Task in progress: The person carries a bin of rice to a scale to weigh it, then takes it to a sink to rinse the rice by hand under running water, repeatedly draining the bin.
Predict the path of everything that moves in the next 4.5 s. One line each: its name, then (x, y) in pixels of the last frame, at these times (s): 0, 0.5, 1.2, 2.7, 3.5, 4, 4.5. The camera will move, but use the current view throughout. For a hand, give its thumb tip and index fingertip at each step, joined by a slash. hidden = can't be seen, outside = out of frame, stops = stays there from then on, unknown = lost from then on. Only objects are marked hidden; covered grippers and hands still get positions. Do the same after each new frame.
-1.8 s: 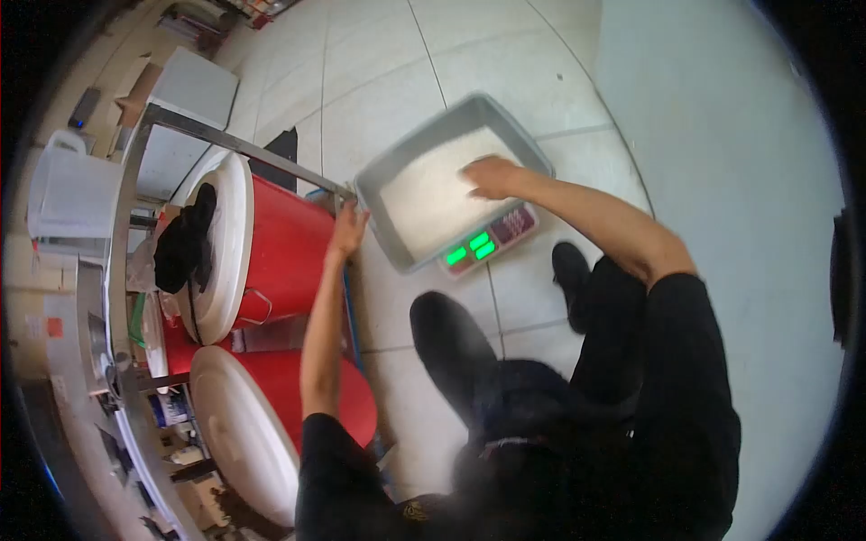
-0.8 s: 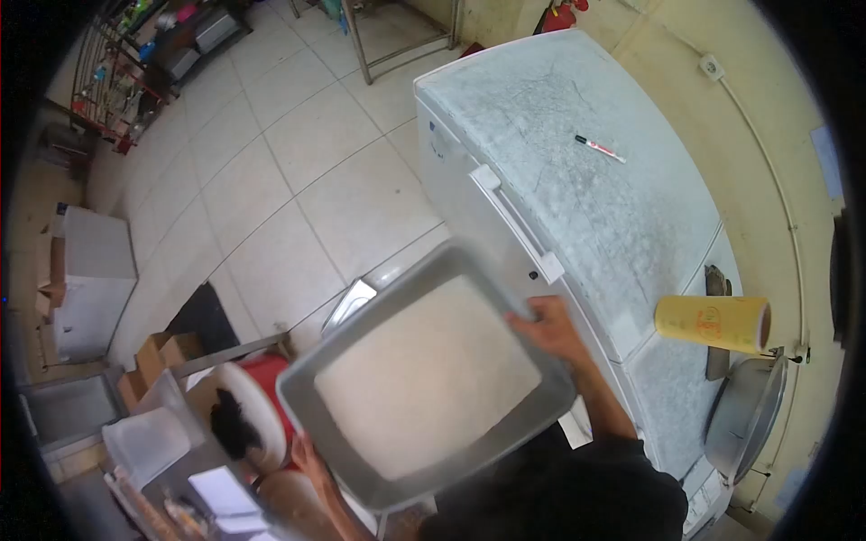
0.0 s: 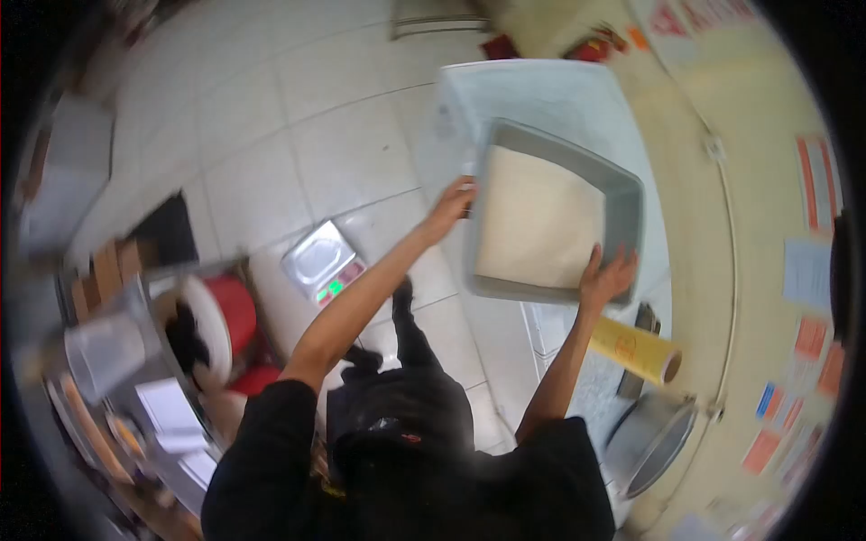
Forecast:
digital weighing scale: (325, 264) (325, 264) (325, 302) outside (572, 444) (595, 417) (619, 432)
left hand: (477, 190)/(480, 186) (301, 301)/(306, 300) (269, 306)/(281, 302) outside (607, 412)/(598, 407) (579, 382)/(581, 372) (466, 181)/(451, 164)
right hand: (599, 249)/(624, 246) (366, 274)/(367, 272) (336, 260)/(338, 256) outside (574, 478)/(574, 465) (605, 446)/(608, 452) (619, 254)/(647, 256)

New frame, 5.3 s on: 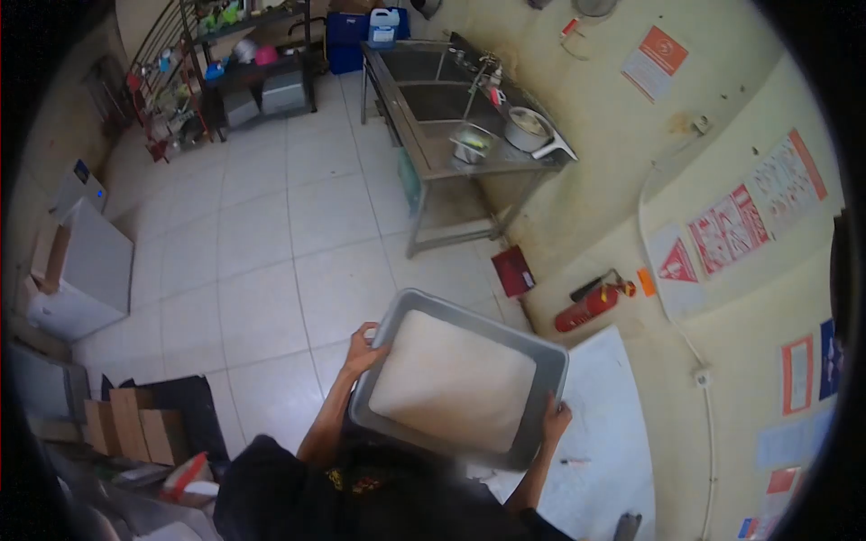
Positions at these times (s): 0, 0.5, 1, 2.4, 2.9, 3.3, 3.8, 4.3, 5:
gray plastic bin of rice: (457, 380) (325, 173) (363, 80) (364, 73) (359, 75) (360, 76) (364, 75) (360, 77) (363, 69)
stacked steel bowls with wire utensil: hidden hidden (429, 42) (442, 107) (439, 100) (436, 98) (437, 80) (452, 67) (453, 134)
left hand: (387, 346)/(382, 327) (256, 164)/(249, 157) (316, 68)/(312, 68) (346, 42)/(342, 41) (343, 46)/(340, 46) (342, 46)/(339, 46) (344, 44)/(340, 45) (342, 46)/(339, 47) (351, 43)/(346, 45)
right hand: (552, 393)/(554, 412) (396, 154)/(407, 169) (415, 71)/(420, 82) (429, 118)/(426, 126) (431, 114)/(429, 117) (430, 110)/(428, 114) (440, 91)/(437, 93) (450, 74)/(447, 77) (443, 138)/(440, 141)

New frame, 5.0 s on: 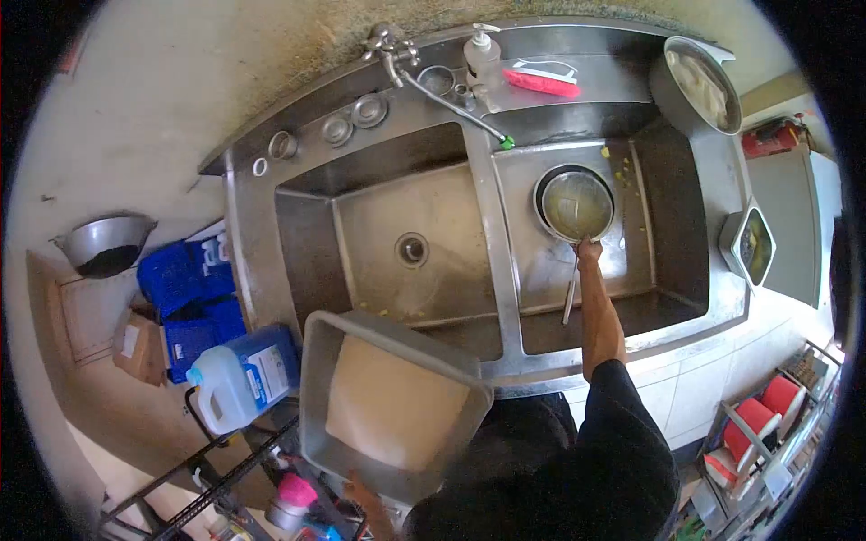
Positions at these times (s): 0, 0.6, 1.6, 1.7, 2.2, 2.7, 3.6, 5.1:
gray plastic bin of rice: (392, 406) (401, 369) (403, 263) (412, 257) (422, 240) stops
stacked steel bowls with wire utensil: (574, 204) (559, 193) stops
swivel faucet with green tip: (453, 107) (453, 107) (453, 107) (453, 107) (453, 107) (418, 118) (401, 107) (448, 121)
left hand: (353, 468)/(354, 469) (389, 465)/(377, 465) (343, 261)/(342, 264) (352, 254)/(350, 258) (375, 247)/(352, 239) (382, 49)/(381, 34) (360, 64)/(356, 65) (417, 257)/(412, 255)
right hand: (585, 229)/(582, 234) (455, 376)/(472, 335) (447, 257)/(464, 231) (456, 251)/(475, 229) (437, 130)/(443, 104) (410, 149)/(425, 145) (405, 66)/(413, 46) (424, 170)/(432, 162)

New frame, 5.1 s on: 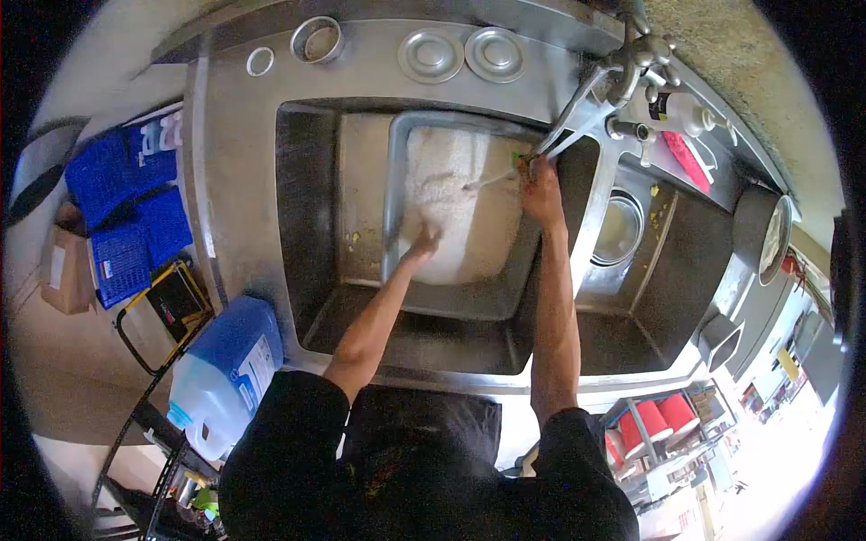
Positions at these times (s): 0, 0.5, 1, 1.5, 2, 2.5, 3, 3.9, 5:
swivel faucet with green tip: (568, 112) (581, 117) (580, 115) (546, 109) (548, 107) (570, 117) stops
left hand: (442, 228)/(429, 216) (436, 150)/(426, 142) (441, 189)/(433, 173) (447, 202)/(446, 196) (450, 233)/(441, 225) (451, 223)/(443, 212) (448, 148)/(435, 144) (465, 190)/(448, 178) (454, 252)/(451, 223)
right hand: (522, 163)/(532, 155) (517, 201)/(515, 186) (542, 173)/(551, 170) (475, 125)/(473, 123) (482, 144)/(484, 140) (505, 153)/(523, 156) (503, 176)/(514, 169) (503, 181)/(517, 166) (464, 256)/(481, 231)

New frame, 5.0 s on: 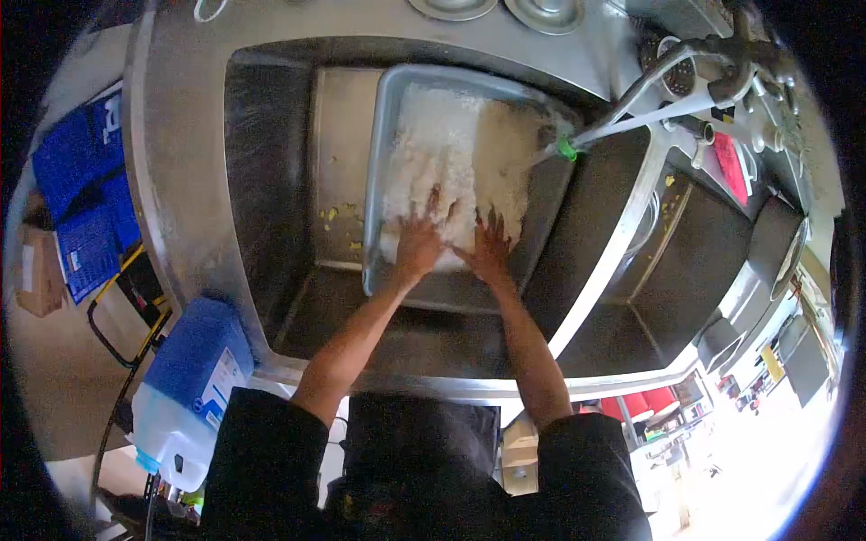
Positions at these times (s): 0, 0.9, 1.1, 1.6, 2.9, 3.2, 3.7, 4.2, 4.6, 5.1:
left hand: (452, 238)/(450, 203) (454, 184)/(435, 180) (464, 122)/(452, 109) (466, 228)/(454, 195) (439, 203)/(416, 192) (428, 213)/(420, 209) (428, 235)/(417, 233) (433, 214)/(417, 206) (447, 155)/(421, 141) (435, 149)/(428, 127)
right hand: (462, 241)/(483, 213) (471, 195)/(475, 177) (501, 158)/(505, 148) (492, 219)/(499, 200) (481, 210)/(494, 208) (479, 213)/(468, 214) (460, 242)/(466, 233) (462, 232)/(475, 216) (484, 161)/(502, 152) (495, 152)/(513, 140)

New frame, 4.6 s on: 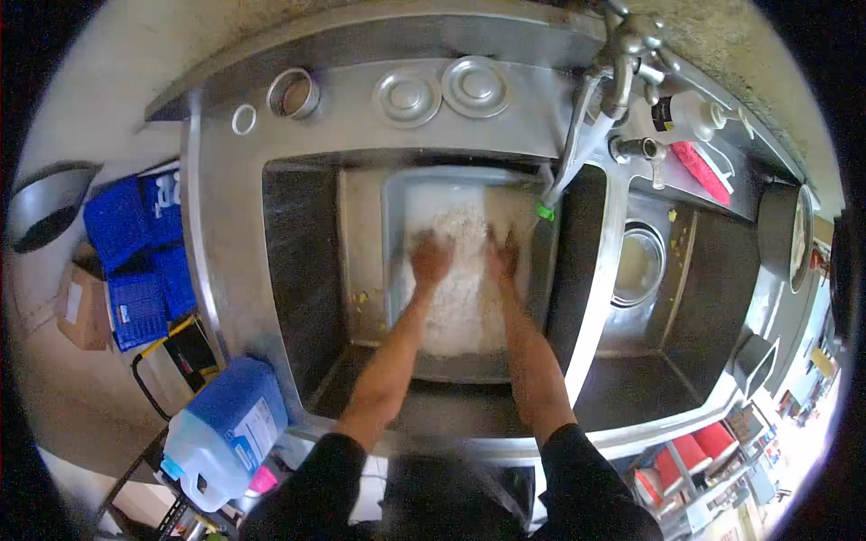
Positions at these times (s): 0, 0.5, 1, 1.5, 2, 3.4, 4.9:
left hand: (453, 237)/(431, 228) (442, 233)/(435, 215) (439, 269)/(437, 251) (444, 293)/(440, 275) (448, 281)/(445, 260) (432, 242)/(427, 225) (436, 287)/(438, 288)
right hand: (492, 239)/(508, 228) (495, 229)/(511, 215) (499, 268)/(510, 245) (471, 303)/(479, 286) (450, 288)/(467, 268) (481, 231)/(493, 212) (455, 295)/(471, 275)

